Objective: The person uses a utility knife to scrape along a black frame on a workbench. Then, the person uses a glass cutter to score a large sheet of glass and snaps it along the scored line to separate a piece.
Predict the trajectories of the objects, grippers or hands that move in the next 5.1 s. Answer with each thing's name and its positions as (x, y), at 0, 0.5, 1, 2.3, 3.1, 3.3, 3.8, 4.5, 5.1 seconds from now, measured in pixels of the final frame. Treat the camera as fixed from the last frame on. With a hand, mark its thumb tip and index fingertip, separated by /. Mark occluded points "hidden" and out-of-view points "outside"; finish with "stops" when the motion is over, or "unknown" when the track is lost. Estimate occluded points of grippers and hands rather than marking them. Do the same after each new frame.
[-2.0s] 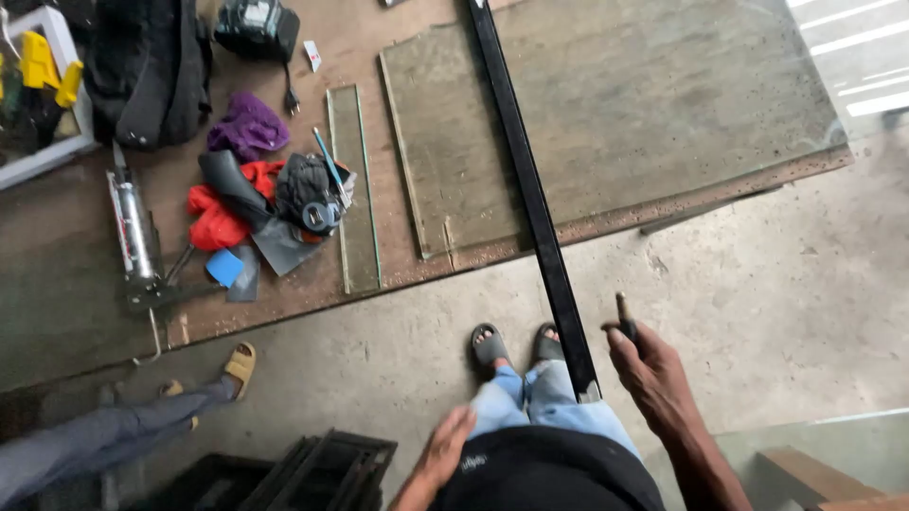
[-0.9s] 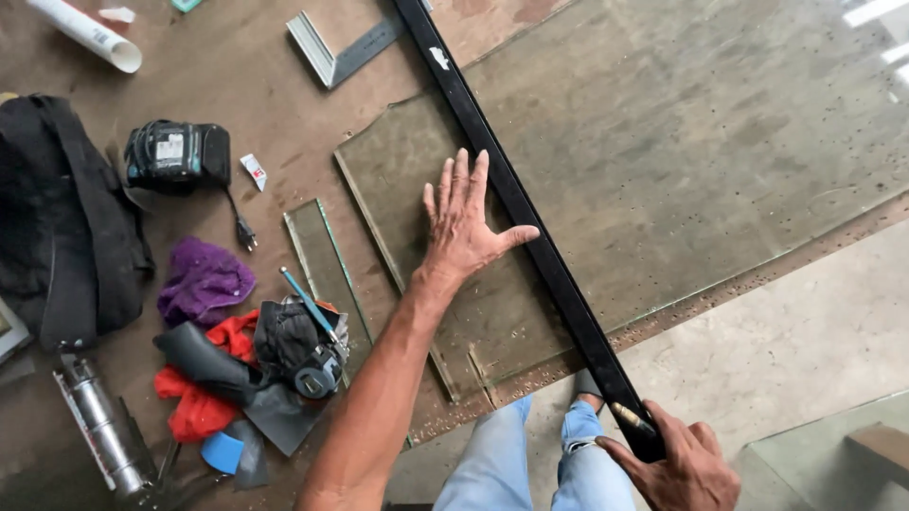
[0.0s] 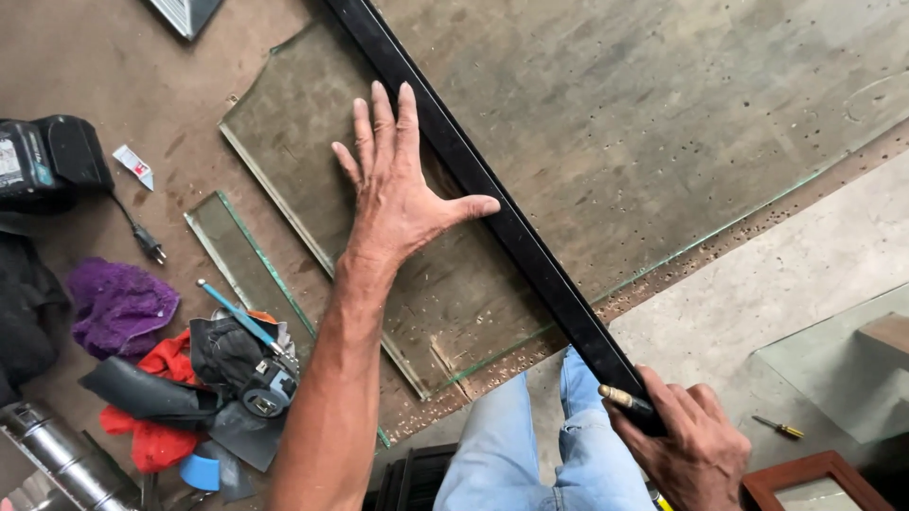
right hand: (613, 392)/(639, 365) (610, 389)/(635, 363) (608, 387)/(633, 369) (615, 398)/(624, 383) (611, 397)/(603, 399) (610, 397)/(624, 382) (607, 399)/(639, 370) stops

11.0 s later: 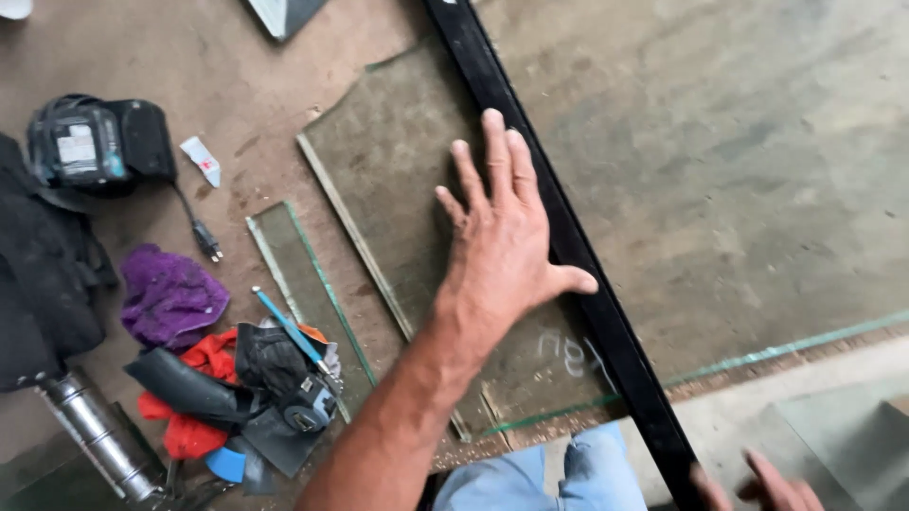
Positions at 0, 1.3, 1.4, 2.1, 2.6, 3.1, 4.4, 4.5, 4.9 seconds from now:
long black straightedge bar: (557, 220) (569, 237) (567, 240) (562, 239) (562, 243) (561, 242) (569, 250) stops
black glass cutter with brass end: hidden (618, 307) (616, 306) (857, 442) (877, 452) (824, 493) (784, 449) (770, 442) (746, 465)
left hand: (599, 292)/(511, 137) (587, 299)/(528, 160) (582, 293)/(529, 160) (590, 303)/(525, 158) (587, 305)/(527, 160) (589, 307)/(526, 161) (589, 309)/(536, 196) (590, 307)/(535, 196) (591, 311)/(532, 203)
right hand: (717, 470)/(734, 432) (600, 312)/(639, 330) (599, 312)/(639, 329) (809, 425)/(784, 423) (834, 426)/(813, 403) (762, 457)/(758, 424) (836, 480)/(785, 429) (815, 473)/(772, 421) (710, 421)/(687, 378)

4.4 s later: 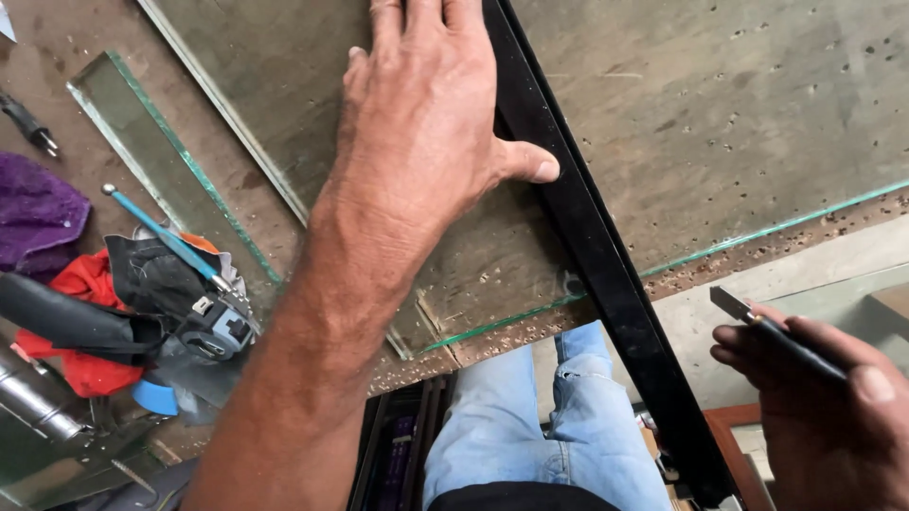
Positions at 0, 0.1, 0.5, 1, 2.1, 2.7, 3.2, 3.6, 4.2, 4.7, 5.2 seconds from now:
long black straightedge bar: (523, 92) (522, 89) (522, 95) (520, 95) (521, 98) (524, 82) (511, 51) (488, 38) (506, 49) (501, 42) (498, 37)
black glass cutter with brass end: (795, 348) (780, 340) (754, 371) (693, 361) (714, 360) (819, 123) outside outside outside outside outside
left hand: (553, 184)/outside (555, 181)/outside (556, 186)/(462, 11) (555, 187)/outside (558, 190)/outside (562, 185)/outside (557, 185)/outside (548, 188)/outside (564, 169)/outside (549, 151)/outside (543, 145)/outside
right hand: (864, 381)/(799, 323) (840, 375)/(784, 314) (709, 316)/(680, 262) (641, 325)/(635, 256) (674, 306)/(637, 252) (767, 83)/(732, 43) outside outside outside outside outside

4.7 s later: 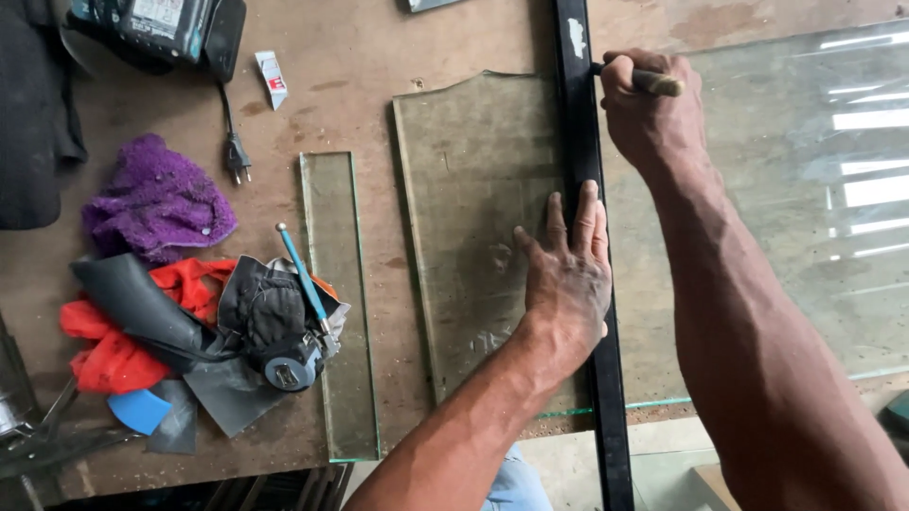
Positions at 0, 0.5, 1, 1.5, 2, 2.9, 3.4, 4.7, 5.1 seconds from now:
long black straightedge bar: (596, 255) (595, 252) (594, 252) (593, 244) (590, 235) (591, 235) (585, 253) (344, 216) (269, 185)
black glass cutter with brass end: (639, 80) (639, 85) (647, 153) (654, 281) (668, 404) (668, 486) (613, 510) (489, 378) (347, 231)
left hand: (597, 318)/(598, 206) (594, 313)/(598, 206) (599, 336)/(598, 204) (594, 331)/(596, 200) (599, 333)/(596, 195) (595, 327)/(592, 196) (588, 325)/(591, 201) (331, 381)/(295, 348) (253, 332)/(220, 297)
right hand: (627, 72)/(597, 68) (625, 77)/(598, 71) (630, 140)/(605, 130) (642, 269)/(619, 245) (656, 384)/(636, 348) (652, 465)/(634, 430) (614, 496)/(625, 464) (487, 420)/(489, 393) (334, 268)/(343, 245)

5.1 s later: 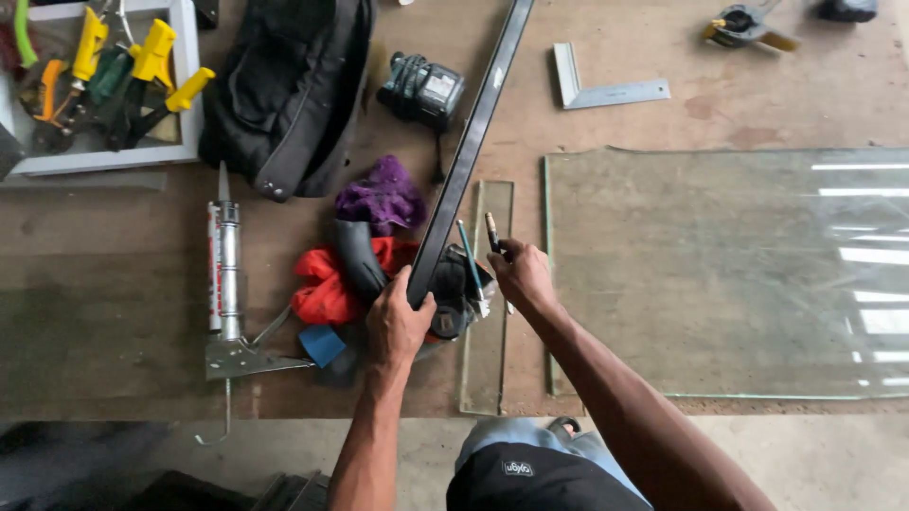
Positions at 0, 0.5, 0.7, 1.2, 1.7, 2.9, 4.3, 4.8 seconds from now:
black glass cutter with brass end: (496, 238) (436, 239) (441, 251) (441, 251) (441, 251) (441, 251) hidden hidden
thin blue glass cutter: (470, 258) (459, 233) (465, 242) (566, 268) outside outside hidden outside
large glass sheet: (753, 273) (753, 273) (753, 273) (753, 273) (753, 273) (776, 246) (754, 296) (754, 296)
left hand: (426, 295)/(409, 267) (455, 275)/(436, 265) (461, 277)/(444, 270) (478, 307)/(457, 290) (631, 459)/(630, 455) (758, 403)/(760, 412) (771, 453)/(774, 453) outside
right hand: (491, 257)/(495, 246) (462, 248)/(461, 243) (471, 267)/(477, 261) (569, 296)/(571, 273) outside outside outside outside

